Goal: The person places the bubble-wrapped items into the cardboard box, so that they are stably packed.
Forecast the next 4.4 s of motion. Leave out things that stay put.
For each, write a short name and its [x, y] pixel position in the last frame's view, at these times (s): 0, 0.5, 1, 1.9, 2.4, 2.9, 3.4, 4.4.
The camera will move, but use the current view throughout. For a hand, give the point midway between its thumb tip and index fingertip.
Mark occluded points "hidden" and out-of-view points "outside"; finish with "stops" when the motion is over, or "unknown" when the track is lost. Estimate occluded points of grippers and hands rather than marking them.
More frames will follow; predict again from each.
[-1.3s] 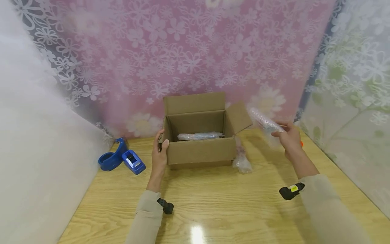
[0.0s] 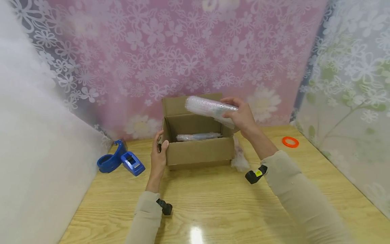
long bubble-wrapped cylinder: [211, 109] [195, 127] [194, 131] [194, 136] stops
right hand: [226, 109] [208, 124] [206, 126] [205, 124] [208, 121] [209, 118] [243, 99] [239, 144]

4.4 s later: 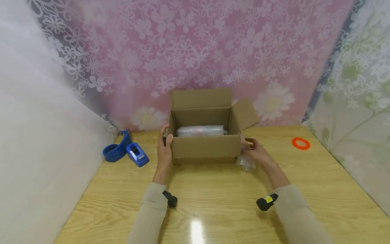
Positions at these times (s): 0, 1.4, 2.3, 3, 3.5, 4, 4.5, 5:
small bubble-wrapped pinkish item: [246, 156] [258, 148] [274, 107] [231, 102] [214, 113] [206, 122] [202, 127] [200, 132]
right hand: [247, 145] [257, 142] [275, 102] [233, 99] [216, 110] [209, 120] [206, 126] [207, 128]

